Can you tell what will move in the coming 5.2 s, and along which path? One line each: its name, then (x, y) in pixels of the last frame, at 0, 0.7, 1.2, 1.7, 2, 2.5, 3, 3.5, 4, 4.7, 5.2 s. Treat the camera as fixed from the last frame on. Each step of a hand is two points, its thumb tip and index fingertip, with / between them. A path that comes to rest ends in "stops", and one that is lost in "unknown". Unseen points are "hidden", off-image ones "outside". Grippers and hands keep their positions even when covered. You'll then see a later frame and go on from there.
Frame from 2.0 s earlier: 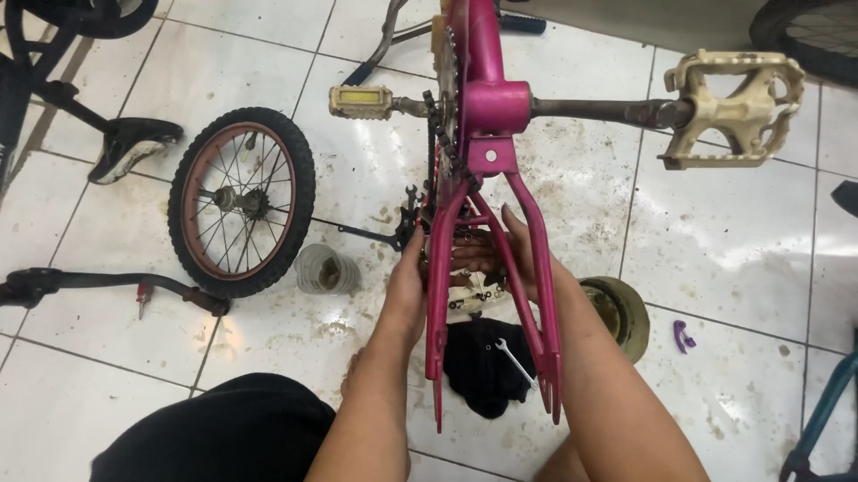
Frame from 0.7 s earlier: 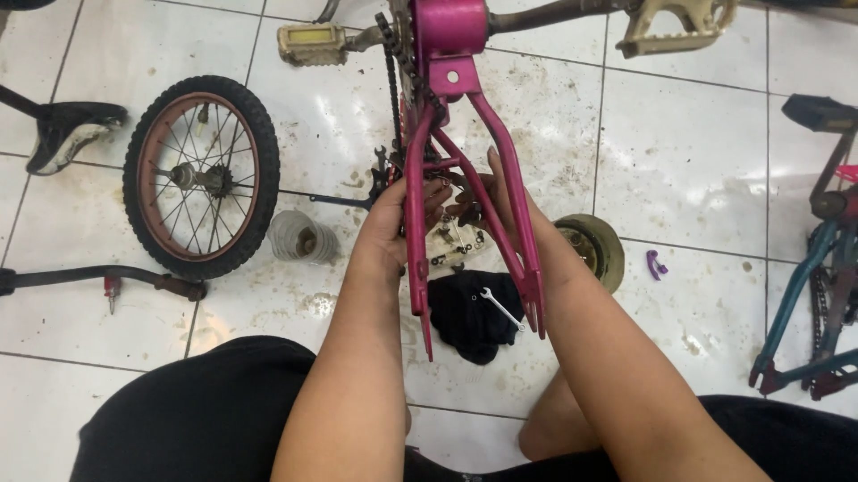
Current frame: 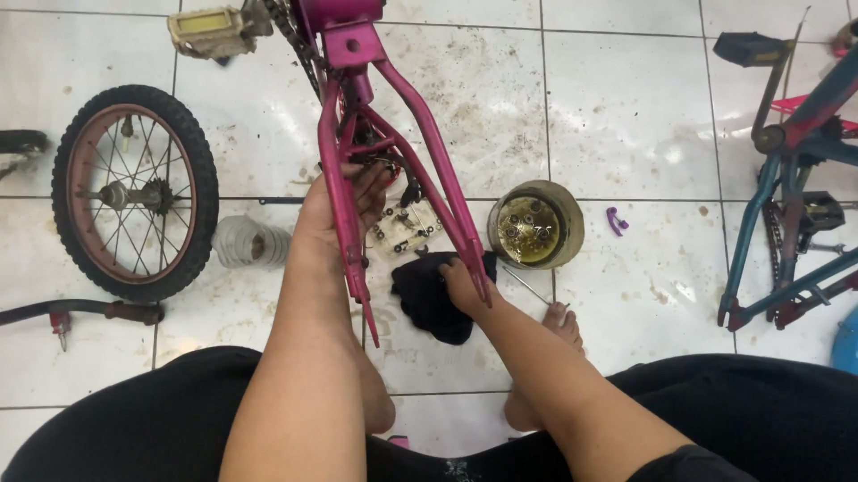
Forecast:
black brake caliper: (389, 169) (393, 169) (403, 172) (407, 169) (400, 163) (401, 167) (399, 163) (398, 157) (402, 158) stops
left hand: (357, 167)/(363, 164) (358, 169)/(362, 166) (366, 171)/(369, 168) (372, 174)/(380, 173) (374, 164)/(379, 164) (376, 163)/(384, 160) (375, 162)/(382, 161) (375, 164)/(382, 165) stops
right hand: (450, 277)/(442, 276) (452, 281)/(444, 287) (461, 257)/(466, 255) (437, 142)/(443, 129) (377, 146)/(382, 133) (387, 149)/(386, 142) (371, 137)/(392, 140) (389, 99)/(377, 115) (394, 103)/(384, 116) (410, 99)/(396, 126) (406, 103)/(391, 146)

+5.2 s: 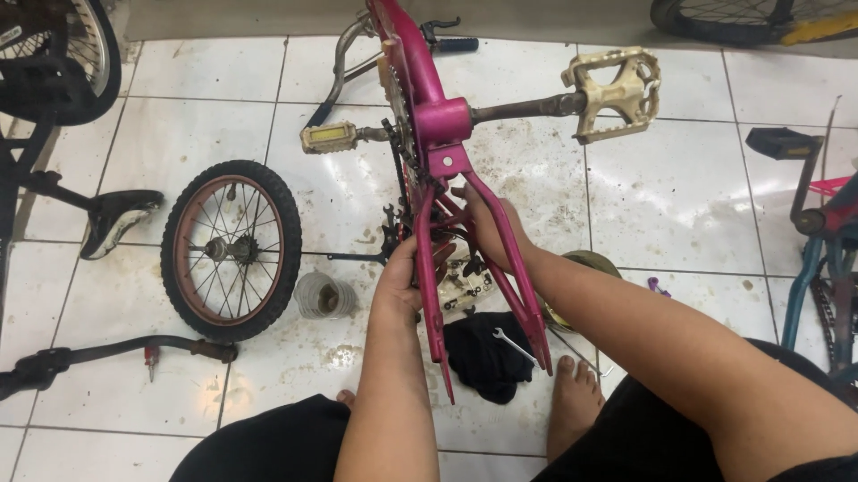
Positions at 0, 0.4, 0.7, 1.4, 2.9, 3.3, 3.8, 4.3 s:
small silver wrench: (515, 345) (515, 345) (515, 345) (515, 345) hidden (486, 290) hidden hidden
left hand: (434, 237)/(433, 233) (434, 238)/(433, 232) (433, 240)/(433, 232) (434, 235)/(431, 233) (392, 220)/(419, 223) (394, 216)/(416, 226) stops
right hand: (465, 190)/(448, 223) (451, 184)/(434, 197) (443, 189)/(427, 217) (464, 183)/(451, 197) (505, 317)/(508, 315) (487, 249)/(465, 258) (472, 245)/(470, 261) (467, 241)/(472, 260)

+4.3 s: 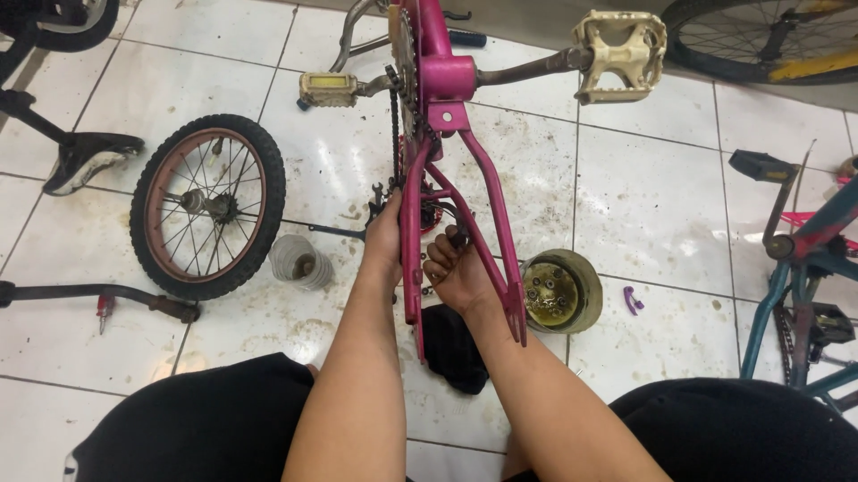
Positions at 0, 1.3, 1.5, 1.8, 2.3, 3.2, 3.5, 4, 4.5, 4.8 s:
left hand: (394, 187)/(407, 205) (409, 192)/(418, 202) (396, 209)/(404, 224) (394, 237)/(401, 243) (393, 220)/(399, 238) (407, 203)/(407, 233) (415, 213)/(416, 236) (409, 216)/(414, 231) (402, 208)/(409, 208) (399, 203)/(407, 213)
right hand: (459, 221)/(461, 240) (459, 223)/(452, 236) (457, 221)/(447, 232) (463, 228)/(453, 237) (479, 211)/(463, 221) (438, 200)/(444, 195) stops

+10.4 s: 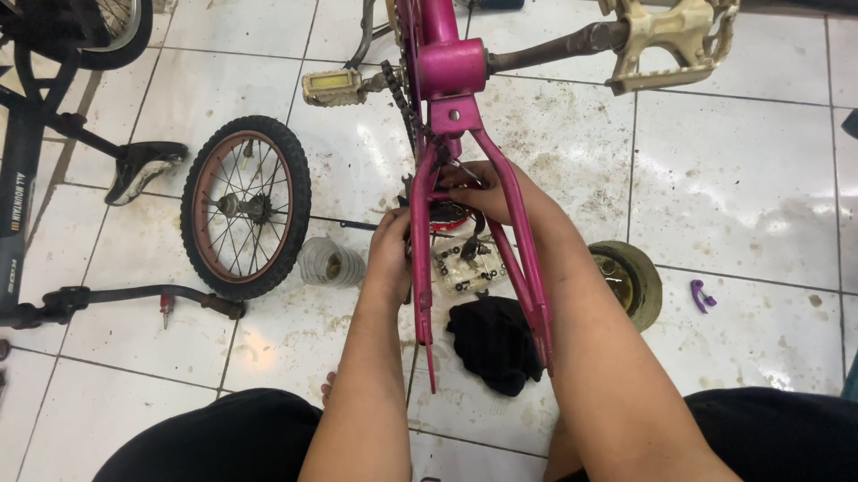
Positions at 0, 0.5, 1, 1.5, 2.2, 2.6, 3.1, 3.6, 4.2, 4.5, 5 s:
black brake caliper: (463, 210) (459, 212) (460, 212) (459, 213) (460, 224) (457, 231) (449, 230) (450, 231) (457, 217) stops
left hand: (419, 207)/(418, 213) (419, 208)/(416, 208) (417, 215)/(418, 214) (419, 216)/(415, 216) (416, 250)/(403, 226) (408, 274)/(398, 227) (391, 283)/(392, 224) (400, 267)/(399, 224) (419, 255)/(406, 216) (426, 251)/(402, 228) (415, 224)/(431, 236)
right hand: (448, 201)/(445, 186) (444, 205)/(446, 191) (447, 203)/(448, 187) (445, 208)/(452, 190) (433, 211)/(445, 198) (450, 208)/(459, 196) (448, 198)/(457, 184) (447, 199)/(458, 197) (445, 207)/(453, 185) (437, 201)/(455, 191) (441, 201)/(456, 187)

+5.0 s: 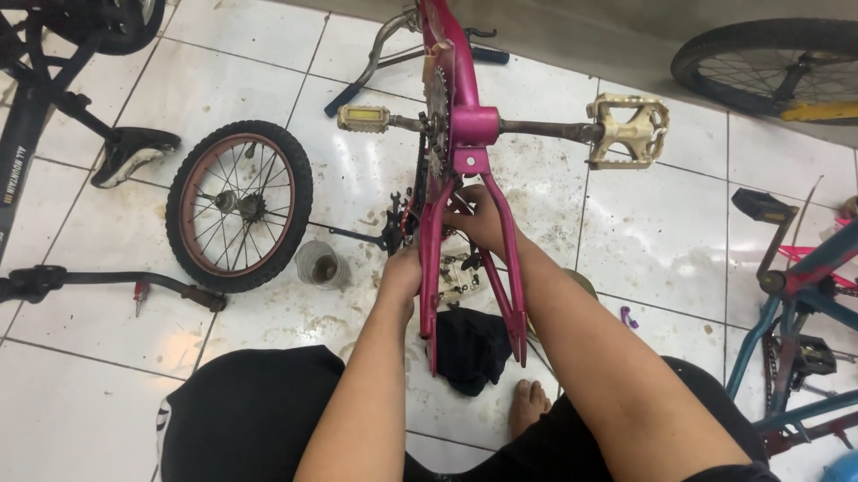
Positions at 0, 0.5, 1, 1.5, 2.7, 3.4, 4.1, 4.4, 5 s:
small silver wrench: (463, 204) (464, 203) (467, 203) (468, 205) (469, 205) (482, 216) (493, 228) (489, 232) (495, 238)
right hand: (442, 222)/(454, 212) (443, 224)/(453, 210) (447, 227)/(453, 206) (446, 229)/(453, 205) (451, 217)/(457, 203) (499, 212)/(500, 217) (473, 234)/(486, 235) (472, 235)/(487, 234) (476, 241)/(483, 246)

